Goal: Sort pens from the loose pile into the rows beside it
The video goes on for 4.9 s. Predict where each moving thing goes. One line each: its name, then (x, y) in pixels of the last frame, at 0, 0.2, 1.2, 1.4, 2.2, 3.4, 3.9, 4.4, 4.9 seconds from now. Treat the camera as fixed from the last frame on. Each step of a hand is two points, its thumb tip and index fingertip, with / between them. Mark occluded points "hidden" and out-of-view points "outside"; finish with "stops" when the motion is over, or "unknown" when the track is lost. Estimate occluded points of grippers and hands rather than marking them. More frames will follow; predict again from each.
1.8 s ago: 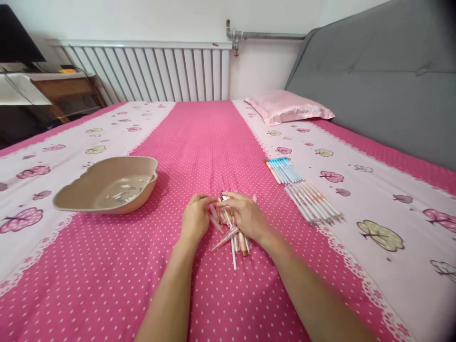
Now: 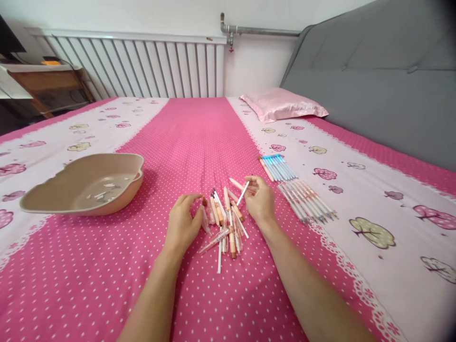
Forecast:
white pen refill: (242, 194) (231, 197) (246, 179) (244, 178) (237, 181) (199, 185) (189, 185) stops
translucent pink pen grip section: hidden hidden hidden hidden (212, 203) (197, 197) (188, 197) stops
left hand: (200, 206)/(203, 195) (205, 204)/(201, 184) (210, 203)/(210, 199) (211, 204)/(210, 200) (215, 206)/(215, 202) (202, 197)/(201, 195) (194, 195)/(193, 194) stops
right hand: (244, 192)/(243, 180) (229, 193)/(231, 182) (240, 177)/(228, 180) (237, 178)/(228, 179) (229, 187)/(257, 157) (233, 192)/(228, 179) (210, 220)/(215, 215) (228, 206)/(219, 207) (237, 201)/(226, 200)

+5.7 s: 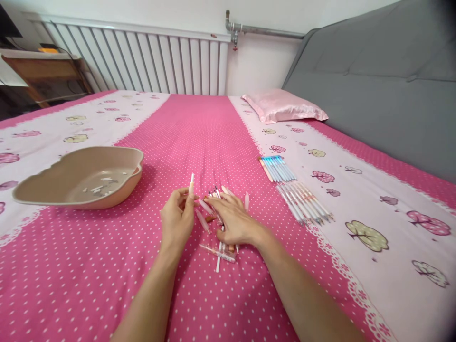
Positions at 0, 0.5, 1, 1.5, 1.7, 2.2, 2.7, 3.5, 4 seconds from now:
clear pink pen tube: hidden (213, 212) (238, 183) (240, 183) (239, 182) (224, 202) hidden hidden hidden
right hand: (218, 233)/(205, 200) (212, 232)/(206, 199) (252, 171)/(232, 177) (238, 183)/(239, 182) (239, 180)/(237, 184) (224, 192)/(224, 202) (225, 211)/(221, 203) (242, 182)/(241, 178) (242, 190)/(237, 185)

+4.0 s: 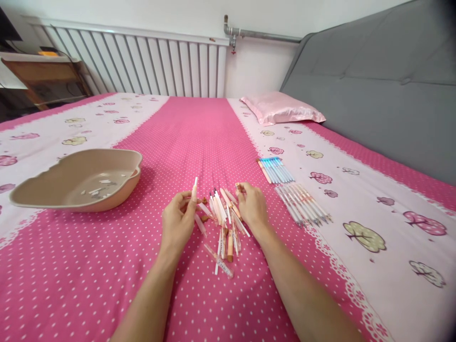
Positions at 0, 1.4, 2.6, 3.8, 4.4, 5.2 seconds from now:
white pen refill: (195, 185) (219, 194) (219, 197) hidden hidden hidden
translucent pink pen grip section: (194, 196) (213, 204) (214, 205) (213, 205) (213, 208) (210, 219)
peach pen barrel with brown end: hidden (237, 176) (230, 180) (224, 185) stops
left hand: (199, 198)/(198, 196) (217, 207)/(219, 203) (219, 208)/(220, 204) (217, 207)/(219, 203) (218, 207)/(221, 204) (218, 209)/(222, 209)
right hand: (240, 191)/(236, 187) (237, 178)/(232, 170) (230, 181)/(224, 174) (223, 186)/(217, 178) (219, 192)/(216, 178) (220, 191)/(214, 180)

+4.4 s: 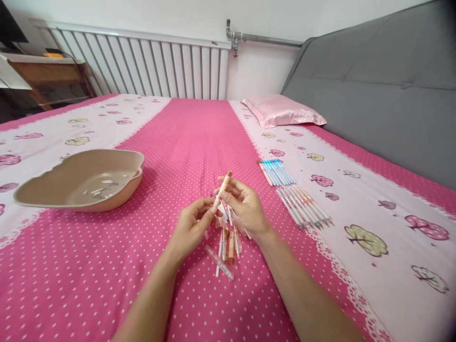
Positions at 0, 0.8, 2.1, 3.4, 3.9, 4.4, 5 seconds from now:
translucent pink pen grip section: (214, 209) (212, 220) (215, 222) (218, 226) (217, 225) (218, 225) (214, 228)
peach pen barrel with brown end: (224, 184) (223, 185) (219, 187) (221, 192) (220, 190) (221, 191) (217, 192)
left hand: (220, 208)/(223, 205) (220, 210)/(224, 210) (218, 210)/(225, 210) (223, 217)/(225, 215) (217, 215)/(229, 218) (222, 217)/(224, 219) (225, 222)/(214, 221)
right hand: (221, 193)/(218, 179) (222, 193)/(216, 182) (220, 199)/(216, 180) (217, 206)/(217, 185) (222, 201)/(212, 183) (219, 202)/(215, 186) (214, 205)/(212, 188)

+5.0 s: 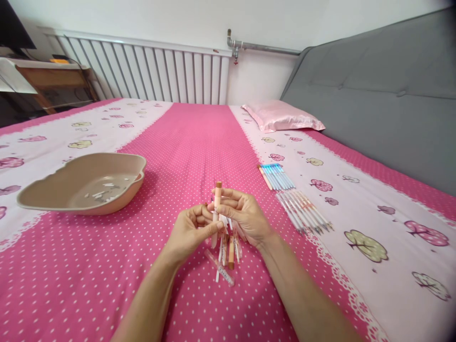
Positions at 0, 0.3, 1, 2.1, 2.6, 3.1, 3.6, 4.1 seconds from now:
translucent pink pen grip section: (215, 232) (198, 217) (201, 216) hidden hidden hidden hidden hidden
peach pen barrel with brown end: (218, 197) (192, 182) (196, 183) (216, 203) stops
small brown pen end cap: hidden (206, 207) hidden (233, 192) (227, 194) (225, 194) stops
left hand: (226, 226)/(215, 225) (203, 205)/(198, 205) (207, 204)/(201, 204) (214, 209)/(210, 205) stops
right hand: (216, 210)/(214, 192) (216, 201)/(212, 193) (207, 226)/(206, 224) (235, 200)/(236, 185) (229, 202)/(229, 187) (230, 202)/(228, 188) stops

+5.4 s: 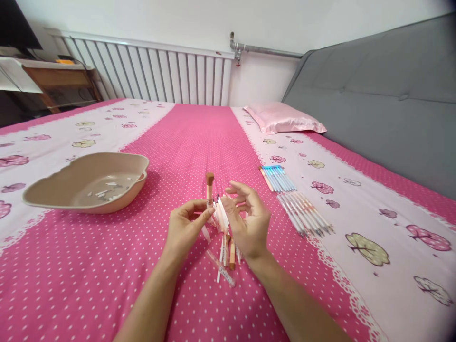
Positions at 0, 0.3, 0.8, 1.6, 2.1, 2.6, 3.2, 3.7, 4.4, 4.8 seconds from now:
translucent pink pen grip section: (210, 213) (207, 210) (203, 210) (222, 193) (260, 181) (265, 181) stops
peach pen barrel with brown end: (209, 192) (199, 186) (192, 183) (214, 168) (258, 160) (263, 162) (259, 170) stops
small brown pen end cap: (209, 178) (196, 171) (187, 168) (209, 153) (257, 147) (263, 151) (256, 161) (258, 167) stops
left hand: (216, 210)/(213, 206) (210, 207)/(207, 201) (206, 203)/(202, 200) (209, 205)/(204, 199) stops
right hand: (224, 200)/(231, 184) (208, 213)/(209, 201) (202, 223)/(207, 221) (223, 202)/(223, 202) (261, 189)/(261, 189) (268, 189)/(267, 188) stops

